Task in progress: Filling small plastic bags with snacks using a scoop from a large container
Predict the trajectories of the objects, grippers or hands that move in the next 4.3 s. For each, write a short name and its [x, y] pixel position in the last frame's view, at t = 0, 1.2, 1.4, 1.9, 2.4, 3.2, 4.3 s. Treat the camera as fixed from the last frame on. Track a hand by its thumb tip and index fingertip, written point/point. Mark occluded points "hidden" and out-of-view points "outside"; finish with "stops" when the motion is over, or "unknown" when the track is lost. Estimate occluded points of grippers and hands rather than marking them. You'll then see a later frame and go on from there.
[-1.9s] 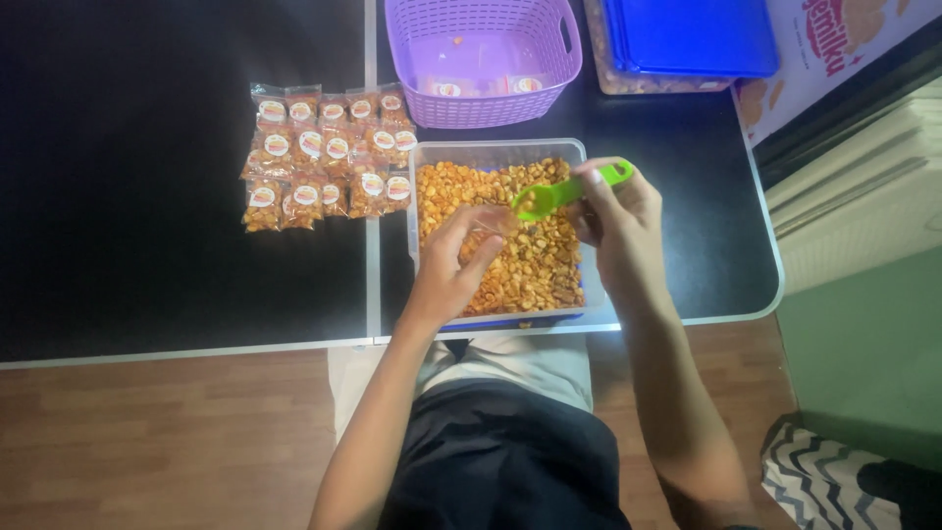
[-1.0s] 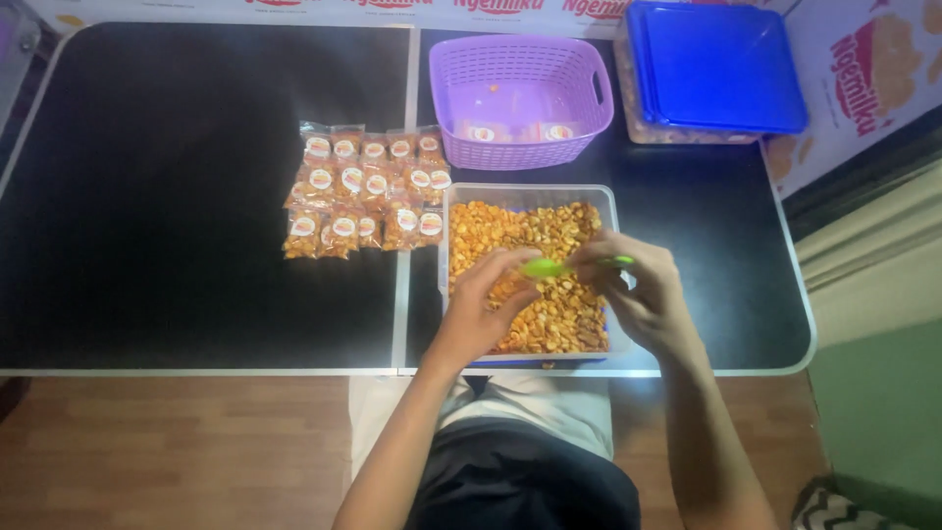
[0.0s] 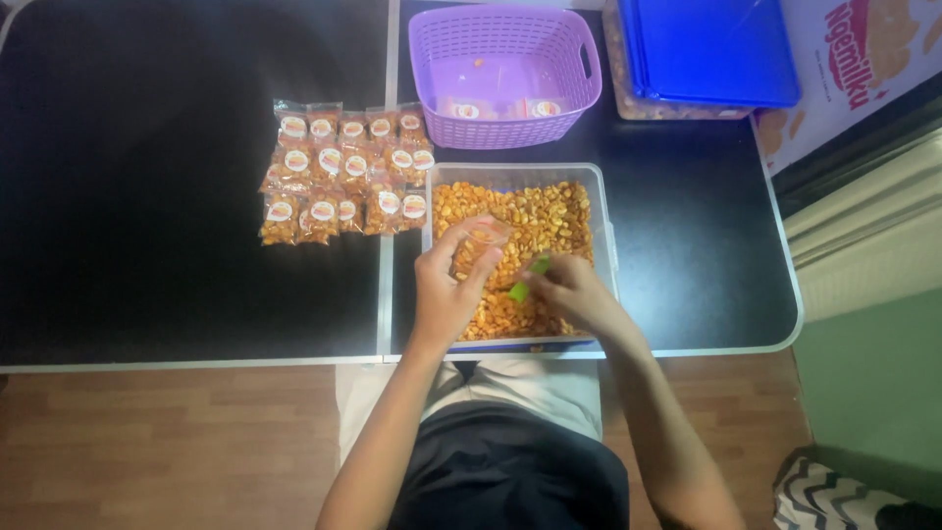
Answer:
green plastic scoop: [531, 275] [553, 237] [545, 243] [553, 238] [606, 239] [621, 332] [621, 332]
small clear zip bag with round label: [480, 246] [494, 266] [490, 268] [488, 269] [482, 253] [492, 261] [514, 294]
left hand: [499, 247]/[489, 219] [529, 276]/[515, 244] [527, 277]/[513, 246] [526, 272]/[513, 249] [517, 259]/[502, 218] [512, 267]/[508, 232] [515, 279]/[513, 276]
right hand: [519, 279]/[516, 288] [555, 225]/[546, 221] [548, 234]/[533, 229] [567, 222]/[553, 219] [623, 223]/[608, 222] [621, 319]/[649, 300] [529, 286]/[528, 277]

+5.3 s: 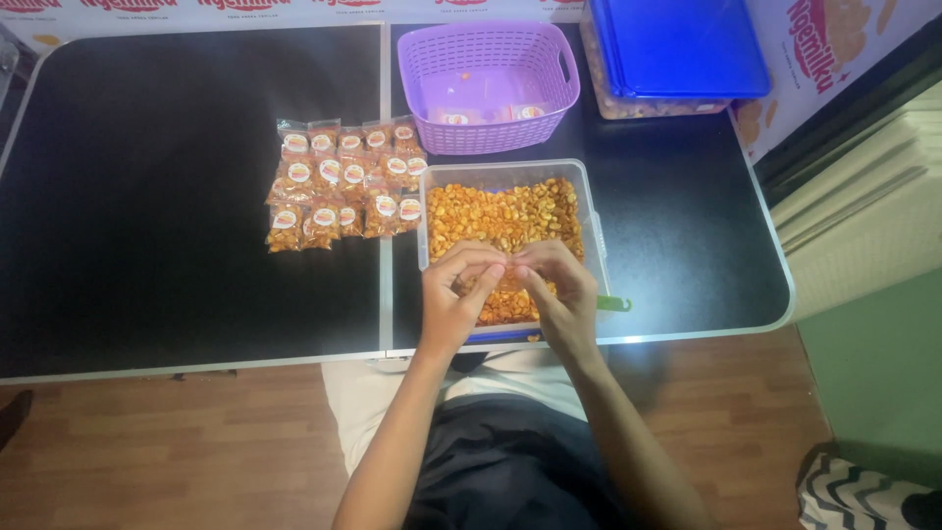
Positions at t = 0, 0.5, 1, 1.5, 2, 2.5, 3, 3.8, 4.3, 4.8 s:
small clear zip bag with round label: [506, 277] [510, 275] [506, 278] [507, 274] [506, 276] [509, 280] [516, 288] [508, 279] [495, 250] [507, 256]
left hand: [505, 264]/[508, 261] [509, 268]/[509, 254] [505, 266]/[505, 259] [505, 262]/[503, 256] [505, 264]/[505, 260] [507, 270]/[510, 270] [508, 271]/[510, 272] [498, 258]/[498, 252] [520, 263]/[500, 229] [518, 263]/[502, 245]
right hand: [514, 265]/[515, 262] [518, 260]/[531, 243] [509, 267]/[526, 250] [518, 265]/[523, 251] [519, 267]/[529, 256] [516, 270]/[529, 260] [538, 277]/[558, 279] [500, 307]/[512, 262] [504, 275]/[511, 249] [507, 270]/[518, 254]

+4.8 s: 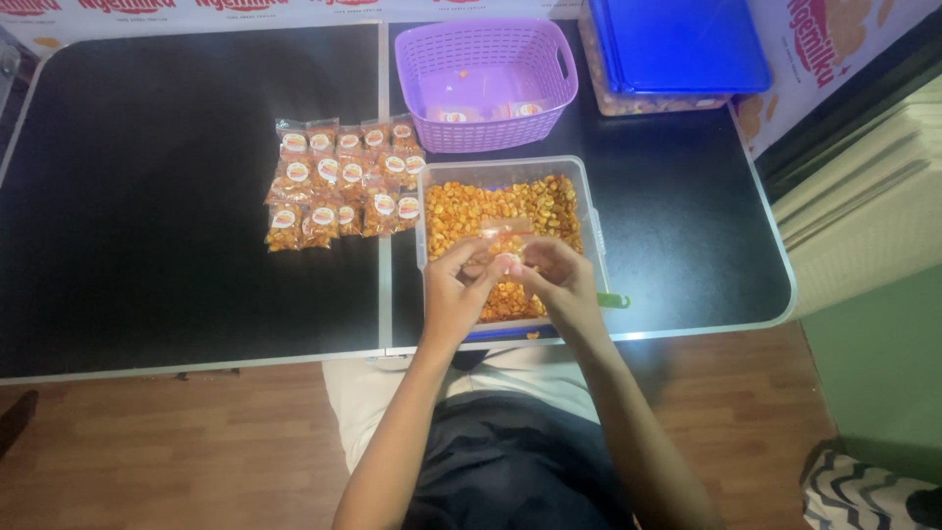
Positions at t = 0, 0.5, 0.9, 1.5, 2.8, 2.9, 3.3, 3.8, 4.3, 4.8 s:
small clear zip bag with round label: [505, 253] [509, 260] [504, 245] [511, 239] [514, 234] [512, 234] [500, 230] [373, 201] [347, 207] [349, 211]
left hand: [516, 260]/[500, 242] [513, 263]/[501, 247] [513, 260]/[488, 234] [518, 263]/[497, 236] [513, 270]/[504, 227] [512, 267]/[502, 226] [499, 258]/[484, 223] [376, 234]/[354, 215] [350, 225]/[338, 218] [348, 233]/[351, 214]
right hand: [505, 267]/[516, 251] [505, 268]/[515, 252] [506, 262]/[512, 237] [512, 260]/[514, 239] [519, 258]/[522, 239] [516, 258]/[517, 239] [515, 263]/[501, 253] [524, 267]/[502, 257] [509, 272]/[492, 264] [505, 278]/[490, 269]

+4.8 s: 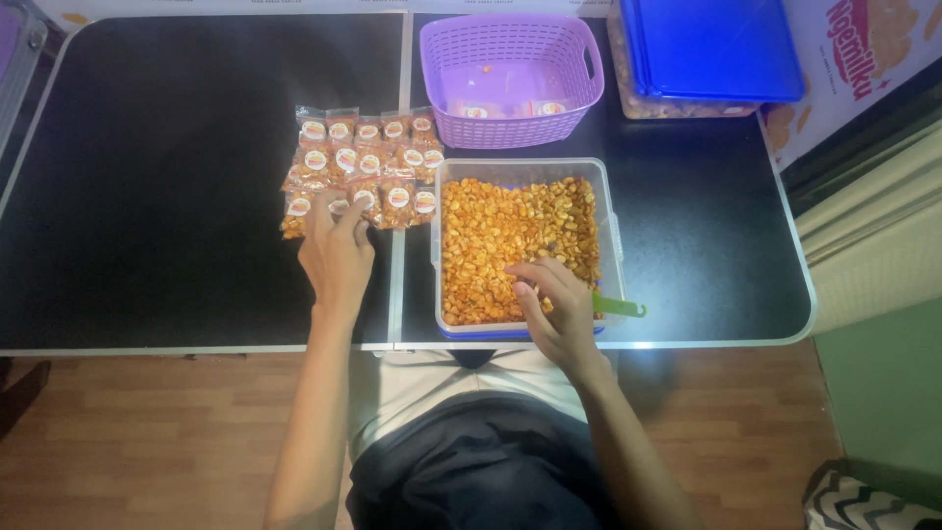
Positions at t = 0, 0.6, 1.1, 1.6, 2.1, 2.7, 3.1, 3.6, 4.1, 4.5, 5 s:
small clear zip bag with round label: [474, 110] [474, 110] [474, 110] [474, 110] [487, 115] [481, 109] [497, 83] [536, 356] [578, 338] [512, 353] [505, 354]
left hand: [363, 225]/[366, 207] [379, 228]/[395, 215] [457, 75]/[477, 62] [472, 123]/[475, 117] [477, 103]/[473, 101] [500, 124]/[457, 77] [512, 65]/[511, 78] [566, 423]/[542, 340] [449, 350]/[447, 366] [493, 412]/[484, 318] [470, 350]/[484, 352]
right hand: [520, 280]/[505, 270] [599, 308]/[610, 310] [673, 303]/[690, 288] [681, 295]/[692, 286] [680, 297]/[689, 288] [679, 300]/[686, 292] [680, 299]/[688, 292] [572, 398]/[562, 344] [609, 341]/[612, 345] [537, 356]/[540, 355] [501, 368]/[517, 371]

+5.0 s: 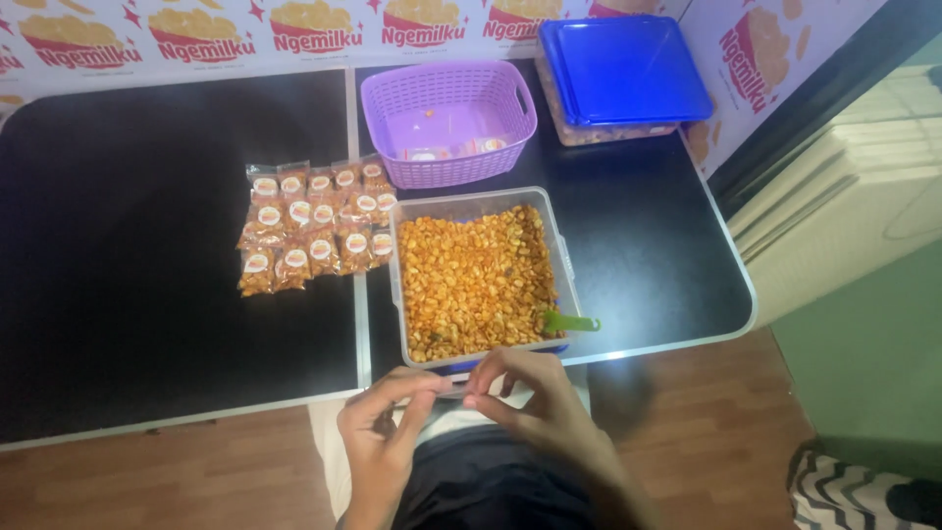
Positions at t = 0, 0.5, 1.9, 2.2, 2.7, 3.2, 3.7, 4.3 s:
small clear zip bag with round label: [455, 389] [462, 381] [446, 377] [449, 387] [463, 364] [458, 366] [460, 385] [446, 397]
left hand: [431, 387]/[445, 387] [481, 394]/[448, 405] [469, 381]/[458, 368] [484, 394]/[462, 363] [445, 380]/[460, 369] [450, 376]/[446, 376] [486, 412]/[487, 372] [484, 419]/[484, 378]
right hand: [464, 400]/[480, 401] [478, 407]/[476, 392] [474, 398]/[464, 379] [479, 414]/[472, 399] [491, 419]/[496, 398] [484, 426]/[476, 396] [481, 434]/[483, 414] [478, 444]/[475, 425]

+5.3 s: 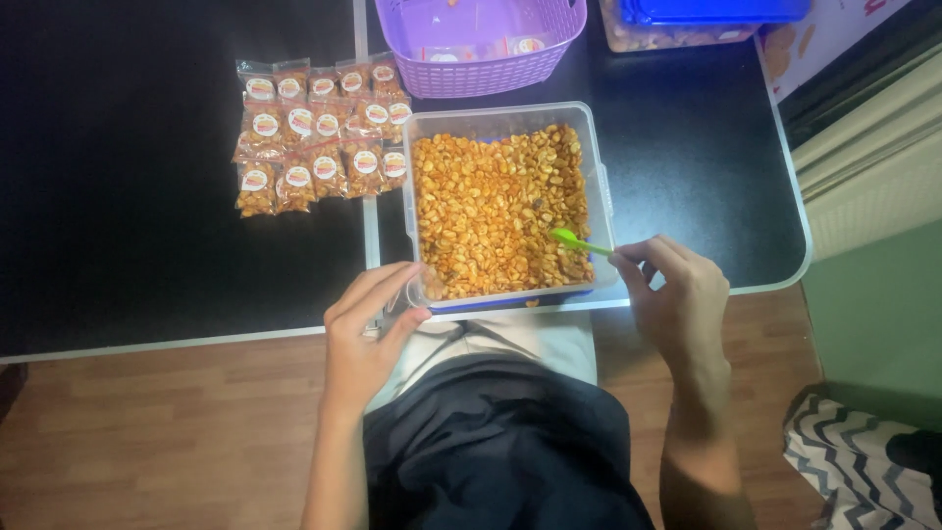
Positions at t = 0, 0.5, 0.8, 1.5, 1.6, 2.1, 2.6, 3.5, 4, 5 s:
green plastic scoop: [589, 246] [530, 236] [522, 213] [473, 216] [475, 222] [510, 252] [534, 255] [516, 185] [505, 225] [511, 215]
small clear zip bag with round label: [402, 297] [398, 292] [406, 287] [409, 284] [409, 283] [401, 283] [410, 285] [413, 288] [412, 287] [437, 257]
left hand: [429, 306]/[420, 265] [432, 302]/[417, 264] [436, 299]/[421, 263] [437, 294]/[425, 257] [436, 295]/[426, 258] [431, 294]/[419, 258] [435, 296]/[427, 260] [440, 298]/[430, 263] [441, 297]/[432, 262] [462, 264]/[447, 232]
right hand: [622, 255]/[616, 258] [543, 232]/[543, 241] [547, 213]/[542, 214] [490, 218]/[492, 220] [490, 224]/[494, 227] [518, 251]/[529, 258] [537, 255]/[555, 265] [532, 187]/[535, 188] [511, 230]/[511, 232] [525, 216]/[511, 200]

